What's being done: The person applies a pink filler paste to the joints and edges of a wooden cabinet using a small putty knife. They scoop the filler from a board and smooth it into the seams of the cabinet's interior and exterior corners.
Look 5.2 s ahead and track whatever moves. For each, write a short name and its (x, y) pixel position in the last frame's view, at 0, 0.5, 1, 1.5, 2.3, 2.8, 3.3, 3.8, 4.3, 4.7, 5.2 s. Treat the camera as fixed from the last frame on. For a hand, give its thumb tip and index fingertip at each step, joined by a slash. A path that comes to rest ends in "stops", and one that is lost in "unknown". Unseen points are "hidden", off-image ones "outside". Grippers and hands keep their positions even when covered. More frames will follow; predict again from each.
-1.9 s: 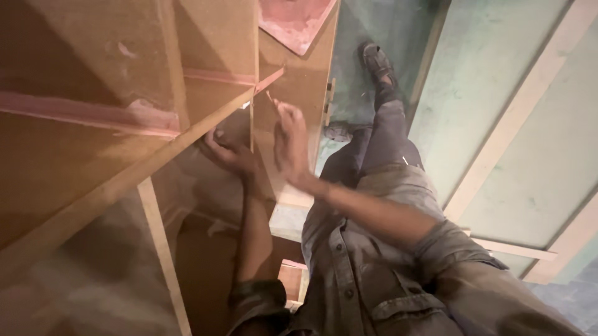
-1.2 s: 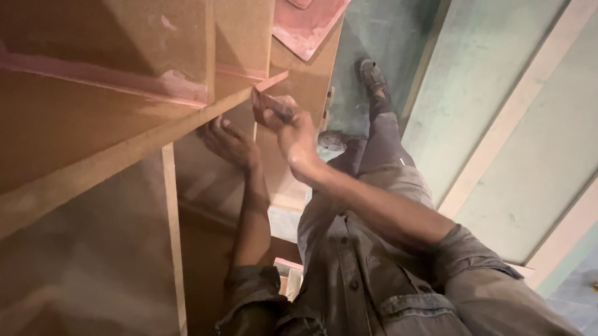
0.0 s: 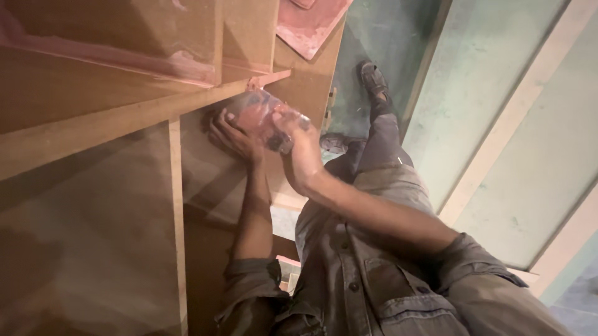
small flat putty scraper: (269, 119) (272, 130) (228, 127) (287, 99) (265, 123) (238, 114) (266, 102) (286, 132) (220, 171) hidden hidden
left hand: (226, 114)/(223, 108) (237, 111)/(226, 107) (244, 129)/(241, 110) (228, 115)/(225, 111) (227, 115)/(223, 111) (253, 126)/(239, 114) (245, 118)/(229, 112) (243, 122)/(225, 116) (238, 204)/(229, 200) (84, 212)/(45, 217) (89, 200)/(55, 213)
right hand: (279, 117)/(272, 107) (278, 127)/(272, 119) (243, 124)/(248, 109) (291, 105)/(287, 93) (261, 127)/(252, 106) (228, 125)/(237, 104) (264, 112)/(258, 93) (277, 135)/(267, 108) (235, 189)/(174, 134) unknown

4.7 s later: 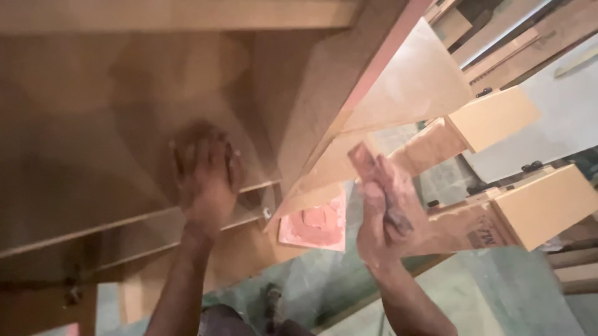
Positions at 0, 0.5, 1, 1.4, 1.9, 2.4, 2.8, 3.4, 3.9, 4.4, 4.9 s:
small flat putty scraper: (376, 182) (357, 157) (320, 166) (300, 183) (375, 160) (386, 143) (364, 174) (311, 182) (335, 163) (302, 200) (294, 228)
left hand: (235, 153)/(224, 135) (236, 153)/(218, 136) (240, 156)/(225, 139) (247, 155)/(239, 134) (258, 155)/(243, 131) (256, 154)/(244, 129) (257, 151)/(246, 128) (259, 151)/(247, 130) (258, 149)/(245, 129) (261, 152)/(250, 135) (261, 152)/(250, 133)
right hand: (372, 183)/(379, 157) (356, 143)/(364, 117) (316, 164)/(328, 148) (295, 187)/(306, 168) (377, 163)/(386, 136) (399, 136)/(407, 117) (377, 184)/(380, 164) (305, 189)/(318, 167) (332, 173)/(335, 160) (295, 196)/(299, 189) (293, 231)/(298, 218)

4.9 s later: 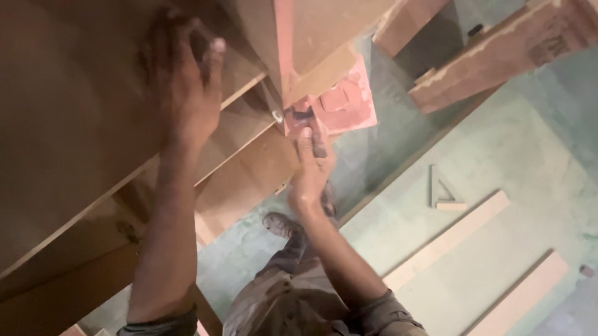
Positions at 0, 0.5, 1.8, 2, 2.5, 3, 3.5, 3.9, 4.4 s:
small flat putty scraper: (306, 128) (275, 104) (295, 112) (290, 118) (286, 110) (257, 115) (333, 81) (342, 71) (320, 108)
left hand: (219, 46)/(192, 22) (207, 42)/(195, 25) (215, 47)/(202, 27) (217, 52)/(197, 28) (215, 47)/(206, 33) (215, 45)/(207, 28) (215, 45)/(200, 20) (211, 42)/(202, 25) (212, 42)/(197, 19)
right hand: (305, 132)/(307, 113) (260, 107)/(290, 91) (290, 113)/(298, 96) (284, 125)/(291, 104) (277, 111)/(289, 87) (246, 119)/(270, 95) (337, 83)/(328, 71) (352, 76)/(344, 66) (328, 106)/(317, 98)

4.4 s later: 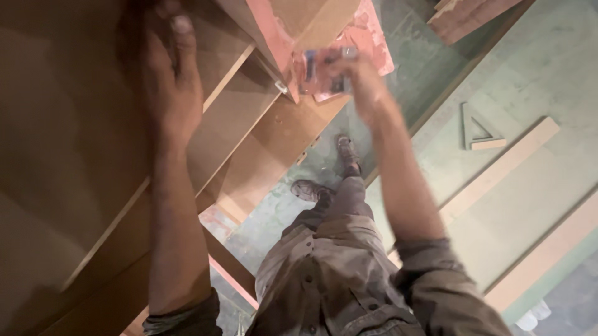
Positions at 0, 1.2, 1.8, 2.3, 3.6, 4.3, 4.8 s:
small flat putty scraper: (323, 71) (296, 84) (337, 50) (325, 33) (417, 48) outside hidden
left hand: (181, 25)/outside (180, 22)/(173, 7) (180, 25)/(172, 11) (176, 19)/outside (183, 27)/(166, 4) (219, 40)/(163, 18) unknown
right hand: (331, 67)/(318, 60) (295, 87)/(293, 64) (336, 51)/(332, 34) (329, 32)/(319, 30) (434, 47)/(421, 32) outside unknown

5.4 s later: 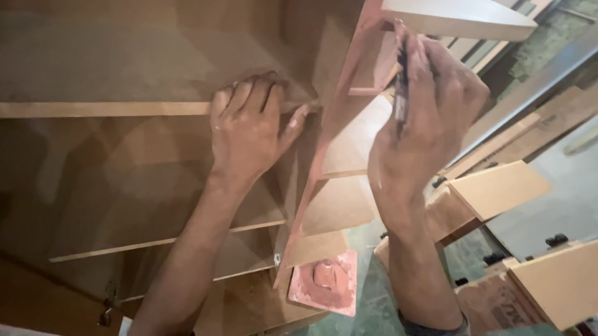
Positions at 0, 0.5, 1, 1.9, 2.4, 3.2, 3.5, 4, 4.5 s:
small flat putty scraper: (402, 73) (411, 84) (358, 87) (407, 182) (386, 292) (384, 310) (366, 301) (337, 304) (353, 297)
square board with pink filler: (324, 280) (324, 280) (324, 280) (324, 280) (324, 280) (324, 280) (324, 280) (318, 284) (308, 286)
right hand: (407, 76)/(415, 44) (415, 84)/(417, 55) (363, 104)/(368, 64) (404, 186)/(397, 163) (395, 289)/(391, 284) (385, 304)/(382, 308) (366, 299)/(368, 303) (343, 314)/(331, 303) (351, 291)/(349, 292)

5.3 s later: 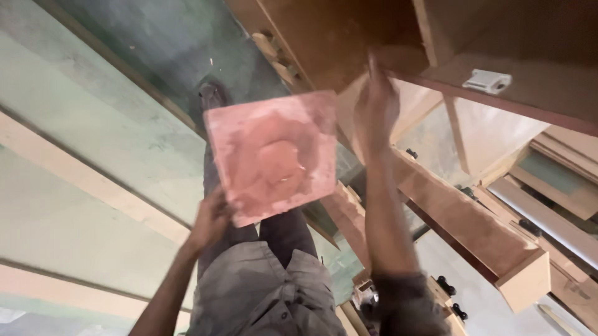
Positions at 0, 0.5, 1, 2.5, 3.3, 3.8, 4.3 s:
small flat putty scraper: (374, 75) (323, 124) (319, 88) (323, 88) (389, 161) (393, 157) (393, 112)
square board with pink filler: (273, 157) (182, 86) (265, 29) (281, 37) stops
left hand: (235, 206)/(238, 184) (172, 162)/(168, 137) (239, 82)/(234, 62) (239, 78)/(226, 66) (378, 159)/(373, 153) (387, 151)/(384, 141) (391, 106)/(389, 96)
right hand: (369, 86)/(371, 57) (327, 121)/(323, 113) (310, 84)/(316, 70) (331, 92)/(322, 85) (413, 184)/(422, 159) (410, 177)/(421, 147) (402, 139)/(418, 124)

